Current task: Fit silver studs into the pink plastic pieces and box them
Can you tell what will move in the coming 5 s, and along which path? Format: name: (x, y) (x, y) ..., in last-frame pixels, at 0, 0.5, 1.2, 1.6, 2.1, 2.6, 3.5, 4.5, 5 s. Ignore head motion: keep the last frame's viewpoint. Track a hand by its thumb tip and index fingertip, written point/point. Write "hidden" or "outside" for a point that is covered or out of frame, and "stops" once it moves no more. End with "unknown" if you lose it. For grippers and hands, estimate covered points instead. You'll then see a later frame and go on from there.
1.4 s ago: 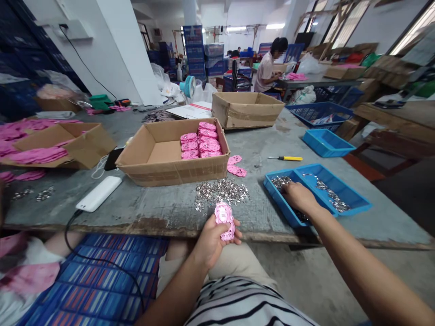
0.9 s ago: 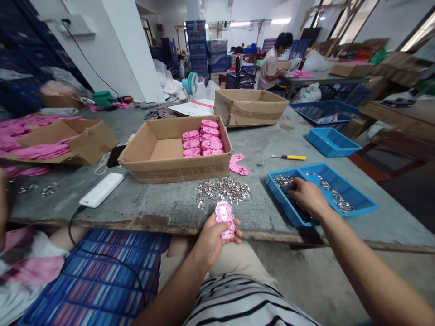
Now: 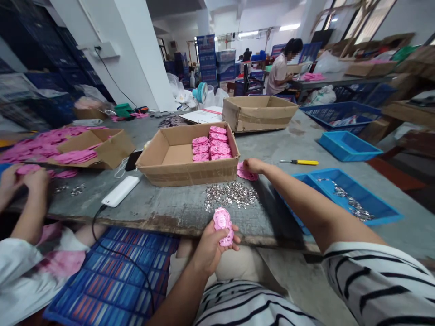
pink plastic piece: (223, 226) (221, 224) (217, 217) (216, 216) (220, 214) (219, 209) (220, 209) (219, 212) (223, 215)
pink plastic piece: (247, 175) (255, 185) stops
pink plastic piece: (242, 167) (250, 177) (253, 174) stops
small silver stud: hidden hidden (227, 221) (227, 220) (228, 217) (230, 212) (227, 211) hidden hidden
left hand: (233, 229)/(229, 222) (234, 225)/(228, 219) (231, 225)/(222, 216) (231, 221)/(222, 215) (209, 201)/(225, 199) (221, 208)/(218, 192) (222, 209)/(218, 191) (230, 218)/(222, 204) (230, 220)/(227, 210)
right hand: (240, 171)/(243, 170) (245, 176)/(248, 179) (231, 222)/(231, 228) (226, 220)/(232, 222) (226, 213)/(232, 219) (229, 211)/(233, 217) (226, 211)/(232, 218) (297, 194)/(302, 197) (301, 197)/(297, 200)

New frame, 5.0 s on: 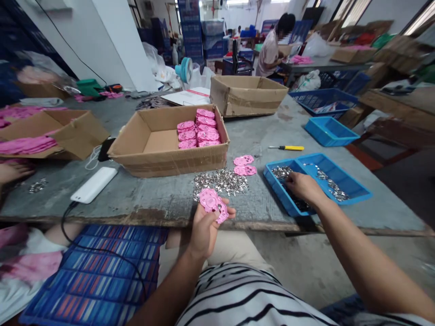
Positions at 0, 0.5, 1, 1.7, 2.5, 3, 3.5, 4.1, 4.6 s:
small silver stud: hidden (295, 177) (227, 212) (224, 210) (220, 206) (218, 207) (219, 207) hidden hidden
left hand: (221, 210)/(218, 199) (223, 211)/(218, 200) (231, 212)/(219, 206) (226, 210)/(216, 205) (195, 214)/(213, 187) (198, 218)/(216, 188) (200, 218)/(218, 187) (219, 207)/(210, 186) (219, 210)/(210, 193)
right hand: (289, 182)/(285, 184) (293, 176)/(294, 179) (228, 211)/(229, 214) (222, 210)/(229, 213) (217, 205)/(223, 212) (216, 206)/(221, 212) (215, 206)/(222, 213) (259, 180)/(263, 183) (326, 177)/(332, 177)

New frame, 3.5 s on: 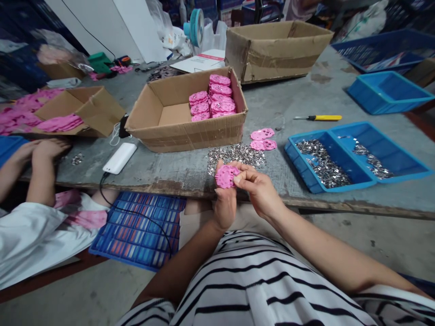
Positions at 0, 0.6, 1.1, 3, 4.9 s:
left hand: (216, 187)/(233, 161) (235, 179)/(226, 159) (234, 182)/(225, 167) (237, 173)/(232, 169) (237, 173)/(232, 169)
right hand: (231, 177)/(237, 185) (281, 151)/(286, 155) (368, 151)/(378, 151) (363, 156)/(356, 158) (367, 154)/(358, 156)

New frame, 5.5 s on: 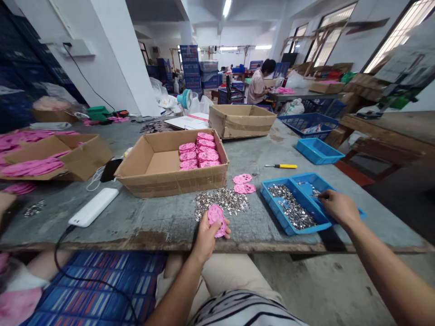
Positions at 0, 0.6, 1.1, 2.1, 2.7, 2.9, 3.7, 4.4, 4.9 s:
pink plastic piece: (217, 220) (216, 220) (217, 220) (218, 231) (204, 222) (205, 225) (218, 228) (221, 230) (221, 231)
small silver stud: hidden hidden (324, 189) (230, 235) (206, 231) (208, 233) (220, 238) (222, 241) (222, 241)
left hand: (223, 218)/(218, 214) (224, 219)/(219, 214) (224, 218)/(219, 214) (230, 236)/(215, 222) (219, 228)/(206, 222) (218, 228)/(206, 222) (217, 223)/(218, 206) (220, 228)/(220, 208) (220, 229)/(221, 210)
right hand: (321, 197)/(316, 198) (320, 197)/(316, 197) (323, 189)/(327, 191) (231, 232)/(233, 239) (222, 222)/(227, 227) (222, 224)/(227, 226) (224, 225)/(228, 231) (226, 228)/(230, 233) (225, 229)/(229, 234)

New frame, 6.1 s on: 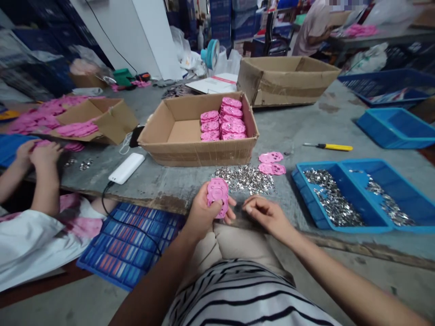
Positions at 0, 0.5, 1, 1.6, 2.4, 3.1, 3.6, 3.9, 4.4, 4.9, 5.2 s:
pink plastic piece: (217, 197) (205, 105) (210, 118) (208, 133) (210, 135) (211, 133) stops
left hand: (229, 201)/(221, 188) (211, 111)/(210, 96) (208, 122)/(209, 114) (204, 134)/(208, 129) (208, 137)/(208, 132) (236, 111)/(241, 108) (262, 271)/(267, 275) (273, 301)/(261, 264) (242, 259)/(225, 253) (256, 219)/(246, 211) (246, 208)/(241, 205)
right hand: (245, 207)/(247, 216) (191, 227)/(191, 229) (191, 222)/(192, 222) (191, 220)/(193, 221) (192, 223)/(190, 221) (194, 219)/(195, 218) unknown

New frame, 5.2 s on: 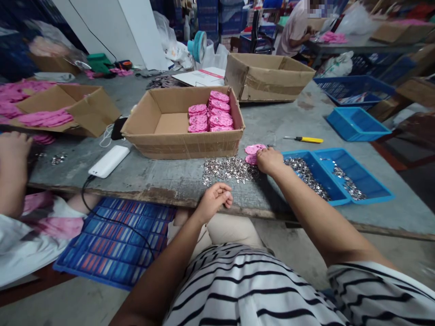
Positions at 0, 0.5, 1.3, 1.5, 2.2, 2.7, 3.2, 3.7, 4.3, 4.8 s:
pink plastic piece: (253, 159) (255, 154) (224, 188) (224, 189) (222, 187) (225, 193) (219, 192) stops
small silver stud: hidden hidden hidden hidden (252, 178) (235, 194) (231, 196) (234, 192) (234, 196) (231, 195)
left hand: (233, 193)/(229, 191) (230, 190)/(227, 188) (231, 187)/(228, 184) (231, 187)/(228, 184) (238, 191)/(228, 185) (243, 199)/(235, 194) (236, 194)/(227, 192) (237, 194)/(228, 192) (234, 199)/(229, 196) (230, 196)/(227, 195)
right hand: (259, 157)/(257, 156) (262, 156)/(262, 151) (263, 180)/(262, 179) (261, 179)/(260, 178) (251, 179)/(253, 183) (242, 196)/(241, 201) (230, 195)/(235, 197) (232, 192)/(234, 196) (229, 199)/(238, 199) (228, 194)/(235, 197)

